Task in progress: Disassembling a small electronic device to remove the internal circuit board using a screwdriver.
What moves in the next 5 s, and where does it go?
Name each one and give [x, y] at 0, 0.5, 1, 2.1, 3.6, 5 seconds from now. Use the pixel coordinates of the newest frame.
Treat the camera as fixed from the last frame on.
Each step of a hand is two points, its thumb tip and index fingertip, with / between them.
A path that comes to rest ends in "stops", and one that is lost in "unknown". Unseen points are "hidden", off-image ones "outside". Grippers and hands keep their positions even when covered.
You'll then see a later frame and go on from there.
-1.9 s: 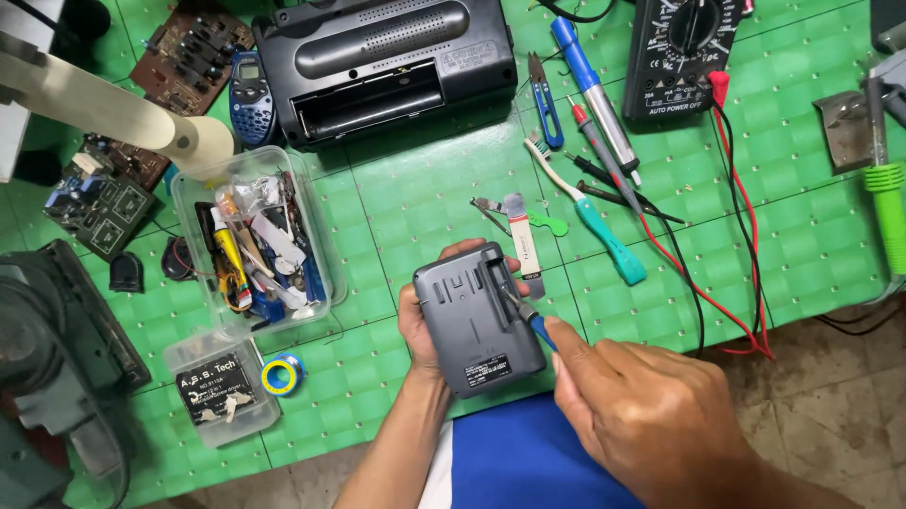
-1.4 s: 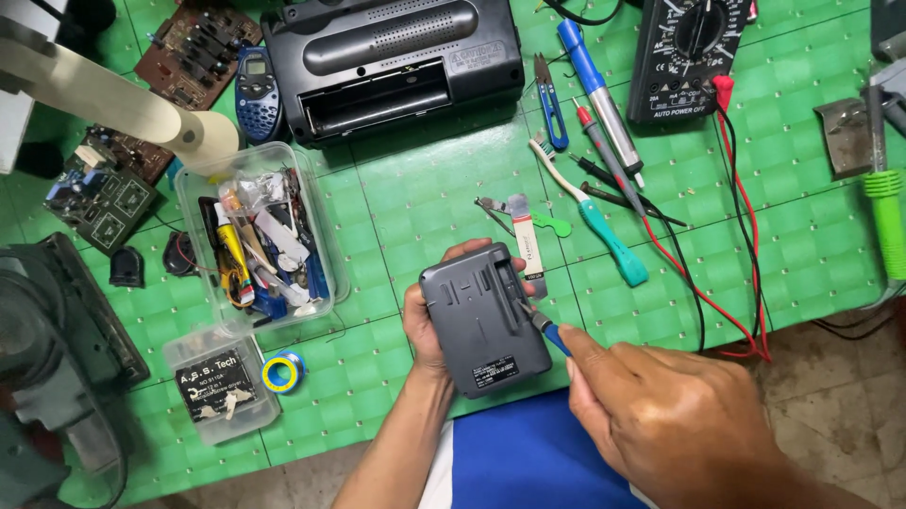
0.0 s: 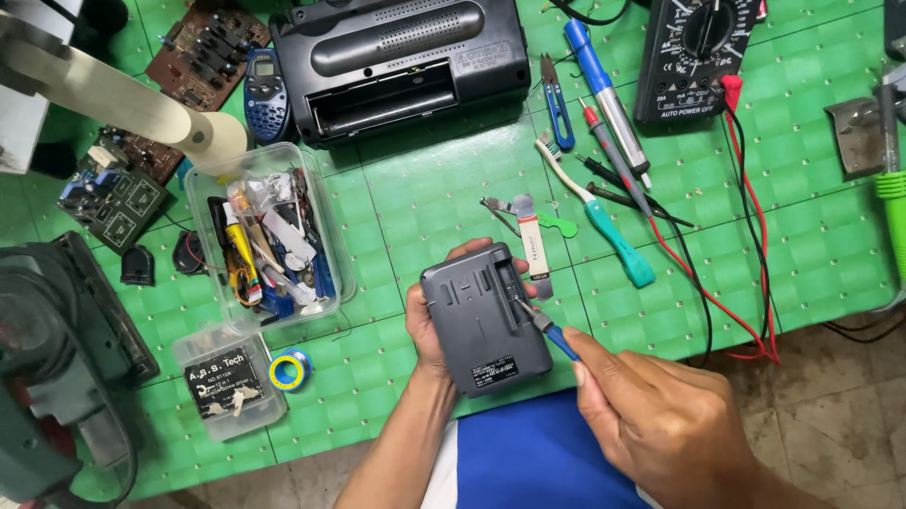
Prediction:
small gray cassette player body with green circuit board: [486, 320] [486, 318] [486, 317] [491, 319] [498, 315] [497, 364]
gray plastic back cover: [486, 320] [486, 318] [486, 317] [491, 319] [498, 315] [497, 364]
blue-handled screwdriver: [558, 338] [560, 337] [561, 336] [563, 325] [567, 334] [556, 359]
left hand: [430, 280]/[486, 243] [431, 280]/[487, 242] [430, 278]/[486, 241] [436, 287]/[488, 243] [449, 307]/[442, 263] [451, 371]/[449, 322]
right hand: [580, 365]/[570, 334] [586, 364]/[576, 336] [589, 359]/[578, 330] [577, 350]/[575, 307] [584, 353]/[569, 316] [572, 375]/[565, 349]

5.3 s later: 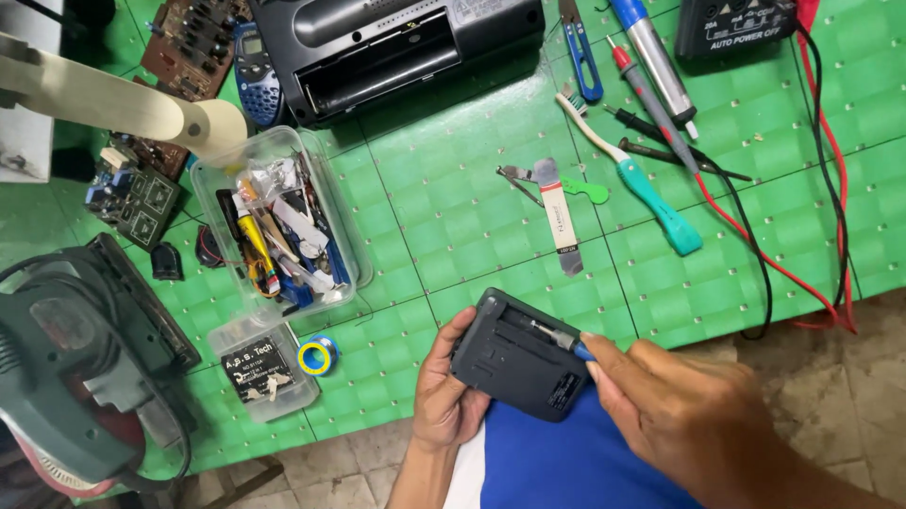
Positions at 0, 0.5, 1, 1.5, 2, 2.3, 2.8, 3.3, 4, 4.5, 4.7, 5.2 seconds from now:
small gray cassette player body with green circuit board: [522, 355] [523, 357] [523, 356] [523, 359] [520, 367] [519, 369] [513, 368] [521, 409] [519, 375] stops
gray plastic back cover: [522, 355] [523, 357] [523, 356] [523, 359] [520, 367] [519, 369] [513, 368] [521, 409] [519, 375] stops
blue-handled screwdriver: [580, 349] [585, 357] [583, 359] [577, 359] [562, 350] [568, 356] [620, 322] [674, 333] [605, 280] [594, 266] [591, 263] [582, 262]
left hand: [472, 362]/[471, 313] [475, 366]/[476, 316] [476, 362]/[479, 311] [473, 359]/[478, 308] [467, 343]/[479, 298] [467, 346]/[479, 297] [458, 338]/[477, 296] [469, 375]/[499, 322] [489, 321]/[523, 298] [483, 325]/[516, 296] stops
right hand: [597, 368]/[586, 338] [599, 372]/[589, 342] [601, 377]/[591, 345] [621, 394]/[587, 345] [614, 375]/[588, 349] [623, 394]/[597, 361] [631, 346]/[627, 310] [676, 357]/[640, 334] [588, 293]/[584, 295] [573, 279]/[577, 283] [570, 277]/[572, 282] [560, 273]/[603, 304]

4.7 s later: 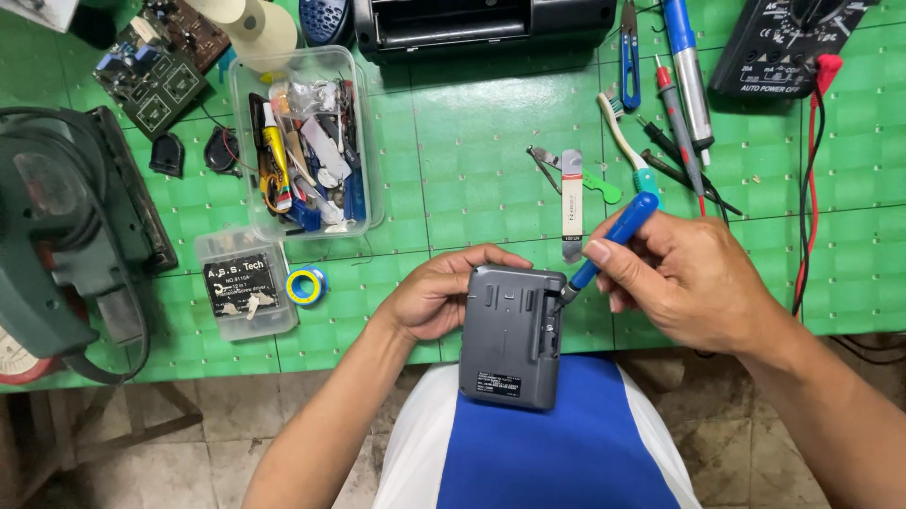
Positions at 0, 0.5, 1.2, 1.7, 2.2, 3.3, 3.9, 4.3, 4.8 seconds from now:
small gray cassette player body with green circuit board: [512, 338] [515, 340] [518, 331] [514, 281] [525, 281] [517, 328] [524, 325] [532, 325] [531, 326]
gray plastic back cover: [512, 338] [515, 340] [518, 331] [514, 281] [531, 285] [549, 335] [545, 327] [558, 321] [562, 321]
blue-handled screwdriver: [612, 243] [601, 241] [714, 226] [622, 214] stops
left hand: [488, 285]/[522, 265] [489, 291]/[518, 271] [489, 291]/[514, 265] [467, 255]/[481, 213] [488, 284]/[478, 219] [517, 349]/[530, 266] [533, 365]/[530, 270] [553, 379]/[532, 262] [551, 367]/[537, 263]
right hand: [594, 250]/[589, 258] [582, 246]/[611, 284] [701, 219]/[685, 239] [638, 250]/[657, 234] [522, 345]/[576, 240] [541, 394]/[547, 291] [554, 420]/[566, 259] [550, 364]/[535, 251] [568, 354]/[540, 259]

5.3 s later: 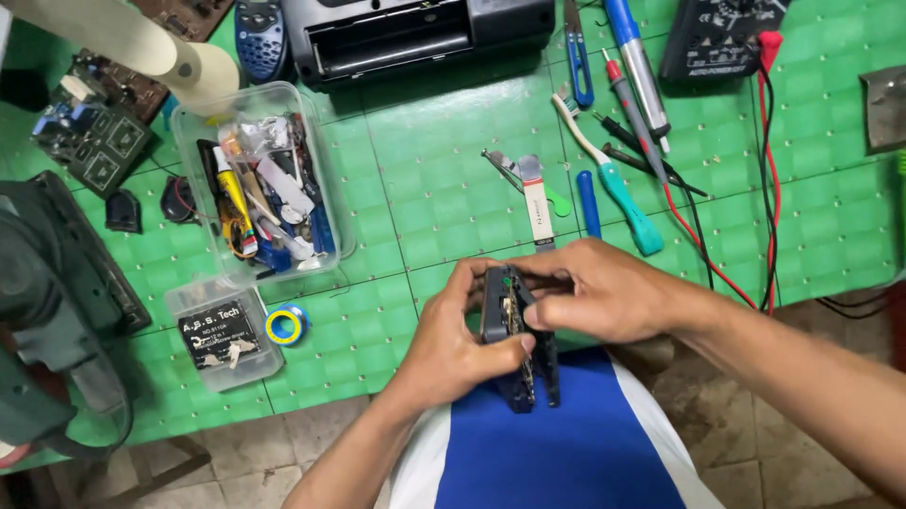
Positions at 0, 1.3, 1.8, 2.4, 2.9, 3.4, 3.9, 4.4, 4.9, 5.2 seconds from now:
small gray cassette player body with green circuit board: [507, 339] [506, 347] [514, 348] [517, 346] [517, 347] [469, 322] [464, 326] [429, 322] [403, 338] [395, 333]
gray plastic back cover: [544, 346] [533, 351] [547, 340] [557, 330] [557, 331] [531, 376] [572, 388] [557, 259] [469, 196] [443, 175]
left hand: [533, 343]/[505, 271] [513, 320]/[503, 279] [521, 327]/[510, 277] [506, 305]/[509, 276] [503, 309]/[508, 278] [465, 315]/[487, 258] [437, 301]/[465, 239] [377, 287]/[433, 223] [338, 303]/[422, 235] [326, 299]/[423, 240]
right hand: [527, 317]/[497, 295] [505, 309]/[495, 286] [539, 368]/[504, 264] [546, 339]/[505, 269] [546, 337]/[502, 271] [554, 302]/[512, 271] [554, 353]/[535, 304] [579, 228]/[577, 198] [484, 171]/[491, 141] [461, 149]/[471, 120]

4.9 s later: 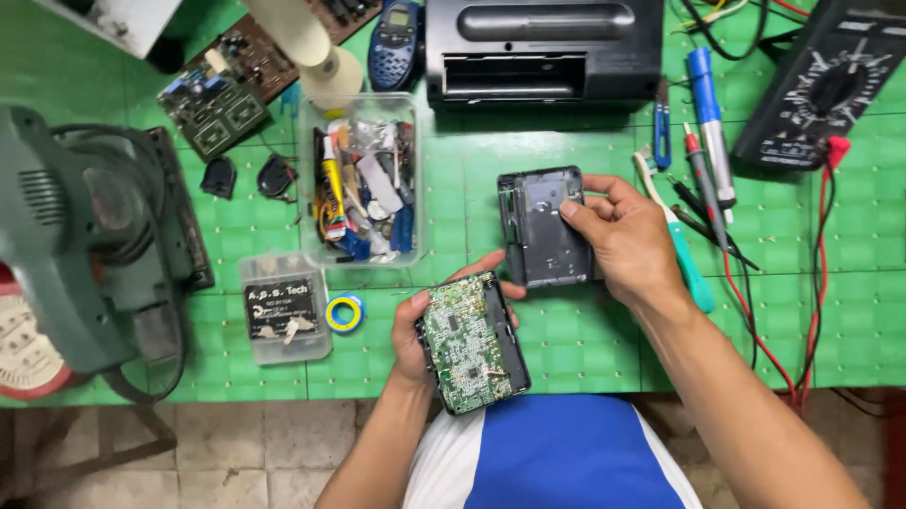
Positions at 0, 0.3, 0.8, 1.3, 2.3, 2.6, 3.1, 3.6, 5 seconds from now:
small gray cassette player body with green circuit board: [471, 342] [465, 336] [469, 331] [477, 332] [462, 333] [462, 323] [467, 320] [460, 327] [478, 341]
gray plastic back cover: [545, 226] [524, 203] [534, 204] [534, 204] [534, 204] [534, 204] [536, 205] [552, 252] [569, 244]
thin dark metal bit: hidden hidden hidden [597, 196] [631, 195] stops
teal and white toothbrush: [668, 219] [668, 219] [668, 219] [663, 210] [695, 225] stops
left hand: [424, 297]/[502, 252] [413, 291]/[502, 257] [419, 289]/[505, 255] [438, 286]/[503, 255] [410, 287]/[500, 257] [420, 270]/[485, 228] [434, 266]/[489, 230] [422, 282]/[499, 245] [459, 302]/[515, 267]
right hand: [565, 207]/[573, 182] [546, 183]/[558, 161] [590, 212]/[595, 156] [607, 236]/[612, 200] [570, 266]/[583, 241] [567, 220]/[579, 207] [567, 220]/[579, 211] [566, 262]/[592, 233] [619, 248]/[607, 252]

